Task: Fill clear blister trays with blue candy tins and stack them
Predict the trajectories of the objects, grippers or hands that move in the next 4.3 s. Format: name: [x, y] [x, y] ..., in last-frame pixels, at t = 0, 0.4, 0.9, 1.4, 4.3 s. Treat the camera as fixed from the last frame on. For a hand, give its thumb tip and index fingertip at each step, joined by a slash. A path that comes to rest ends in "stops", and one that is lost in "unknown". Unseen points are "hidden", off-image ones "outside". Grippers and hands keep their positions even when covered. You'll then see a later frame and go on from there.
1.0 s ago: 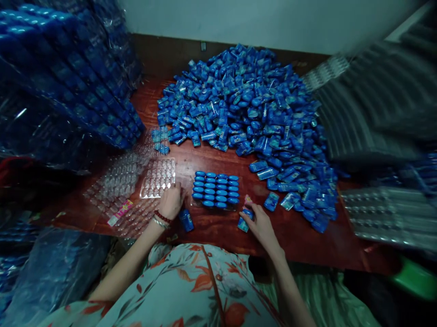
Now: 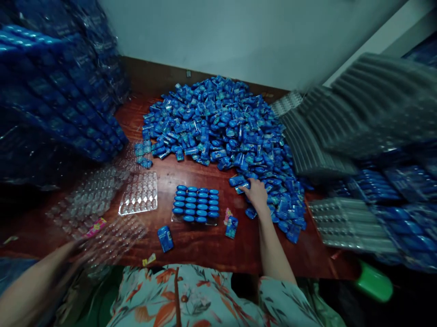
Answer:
blue candy tin: [242, 188] [248, 199] [239, 209] [215, 224] hidden
blue candy tin: hidden [235, 181] [233, 174] [165, 220] hidden
left hand: [130, 227]/[134, 218] [230, 185]/[233, 179] [226, 176]/[229, 175] [161, 222]/[161, 216] [79, 186]/[88, 180]
right hand: [241, 185]/[246, 180] [240, 199]/[245, 195] [245, 215]/[240, 206] [222, 227]/[214, 221] unknown

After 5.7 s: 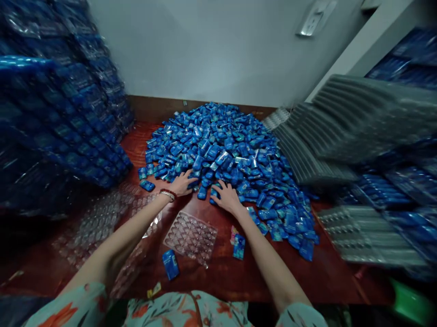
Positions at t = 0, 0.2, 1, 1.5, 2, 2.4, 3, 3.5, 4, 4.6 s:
blue candy tin: hidden [181, 191] [171, 205] [172, 204] [173, 202] [177, 203] [173, 209] [187, 216] [187, 214] [187, 212]
blue candy tin: hidden hidden hidden hidden [203, 211] [208, 217] [197, 213] [204, 221] [197, 220] [196, 211]
left hand: [191, 190]/[198, 181] [174, 203]/[184, 191] [178, 212]/[180, 199] [177, 214]/[183, 200] [174, 212]/[185, 205] [178, 207]/[183, 203] [178, 220]/[176, 214] [186, 225]/[190, 221] [187, 229]/[193, 230] [193, 218]/[197, 207]
right hand: [212, 196]/[212, 187] [219, 215]/[217, 203] [206, 194]/[201, 191] [196, 203]/[200, 193] [213, 219]/[213, 210] [221, 230]/[218, 228] [203, 223]/[205, 214] [213, 234]/[214, 228] [210, 237]/[203, 229] [214, 215]/[212, 213]

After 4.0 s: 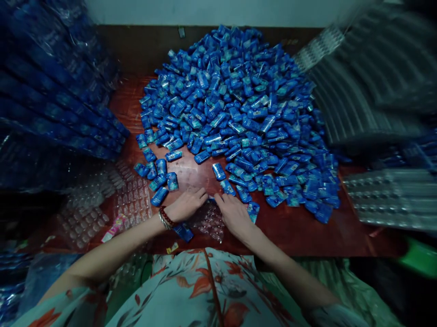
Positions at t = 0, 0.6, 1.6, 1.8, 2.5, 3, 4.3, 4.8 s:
blue candy tin: [212, 198] [210, 189] stops
blue candy tin: hidden hidden [179, 197] [185, 205] [194, 196] [203, 194] stops
blue candy tin: hidden [226, 189] [217, 200] [212, 196] [207, 195] [209, 193] [217, 192] [217, 192]
blue candy tin: hidden hidden [172, 181] [172, 181] [172, 181] [172, 181] [173, 180] [201, 198]
blue candy tin: hidden hidden hidden hidden hidden hidden [248, 202] [220, 199]
left hand: [198, 198]/[204, 198] [204, 188]/[207, 176] [181, 202]/[175, 193] [189, 209]/[183, 198] [188, 202]/[198, 192] [197, 201]/[206, 197] [178, 181]/[173, 175] [196, 201]/[202, 197]
right hand: [223, 205]/[215, 198] [226, 184]/[224, 181] [223, 207]/[216, 199] [222, 201]/[214, 195] [219, 199]/[212, 198] [219, 199]/[212, 197] [247, 199]/[251, 199] [229, 204]/[221, 197]

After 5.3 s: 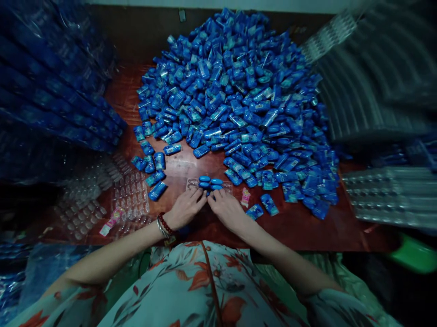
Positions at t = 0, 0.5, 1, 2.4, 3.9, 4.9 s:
blue candy tin: [157, 191] [158, 189] [178, 205] [199, 196] stops
blue candy tin: [255, 213] [249, 214] [247, 214] [211, 197] stops
blue candy tin: hidden hidden [155, 179] [156, 178] [203, 205] [201, 200]
blue candy tin: [270, 204] [270, 204] [270, 204] [267, 202] [215, 211] [211, 201]
left hand: [200, 200]/[207, 194] [162, 193]/[157, 185] [172, 208]/[176, 197] [167, 185]/[164, 177] [197, 210]/[204, 205] [234, 166]/[223, 158]
right hand: [215, 198]/[209, 197] [246, 208]/[249, 197] [249, 212]/[252, 207] [260, 201]/[266, 190] [224, 215]/[214, 207] [244, 171]/[248, 164]

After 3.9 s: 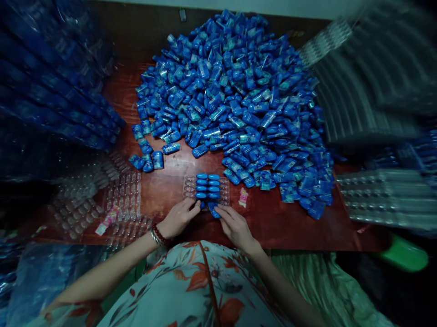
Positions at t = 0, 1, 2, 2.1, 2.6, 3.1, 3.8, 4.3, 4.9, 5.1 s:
blue candy tin: [201, 204] [200, 199] [198, 199] stops
blue candy tin: [214, 210] [209, 200] stops
blue candy tin: hidden [231, 166] hidden hidden hidden hidden [194, 205] stops
blue candy tin: hidden hidden [238, 174] [238, 176] [228, 203] [211, 209] [207, 206] stops
blue candy tin: [158, 160] [158, 160] [158, 160] [158, 160] [158, 160] [158, 160] [157, 157] [164, 170] [172, 174] [173, 178]
blue candy tin: hidden hidden hidden hidden hidden [245, 180] [240, 181] [237, 179] [224, 177] [221, 179]
left hand: [196, 209]/[203, 204] [234, 166]/[222, 158] [189, 212]/[198, 204] [189, 212]/[199, 204] [190, 213]/[200, 208] [199, 218]/[205, 214] [165, 162]/[160, 152] [169, 169]/[164, 163] [170, 172]/[171, 165] [172, 181]/[173, 169]
right hand: [223, 214]/[213, 207] [243, 170]/[247, 164] [240, 174]/[229, 167] [241, 177]/[232, 170] [232, 204]/[229, 196] [215, 216]/[207, 211] [236, 184]/[237, 178] [240, 186]/[238, 178] [230, 181]/[223, 175] [232, 181]/[221, 173]

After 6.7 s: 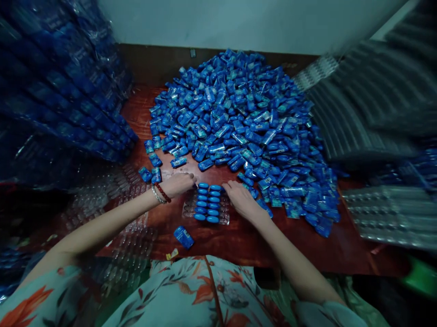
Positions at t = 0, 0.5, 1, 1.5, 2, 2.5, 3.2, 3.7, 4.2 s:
blue candy tin: [156, 175] [156, 175] [160, 177] [169, 182] [178, 196] [173, 198] [183, 193] [189, 191] [189, 189]
blue candy tin: hidden hidden hidden [247, 191] [231, 197] [224, 198] stops
right hand: [232, 192]/[223, 189] [229, 190]/[223, 190] [240, 193]/[238, 186] [250, 195]/[250, 190] [235, 203]/[231, 196] [235, 204]/[225, 194] [232, 200]/[221, 197] [228, 198]/[223, 188] [243, 190]/[242, 179]

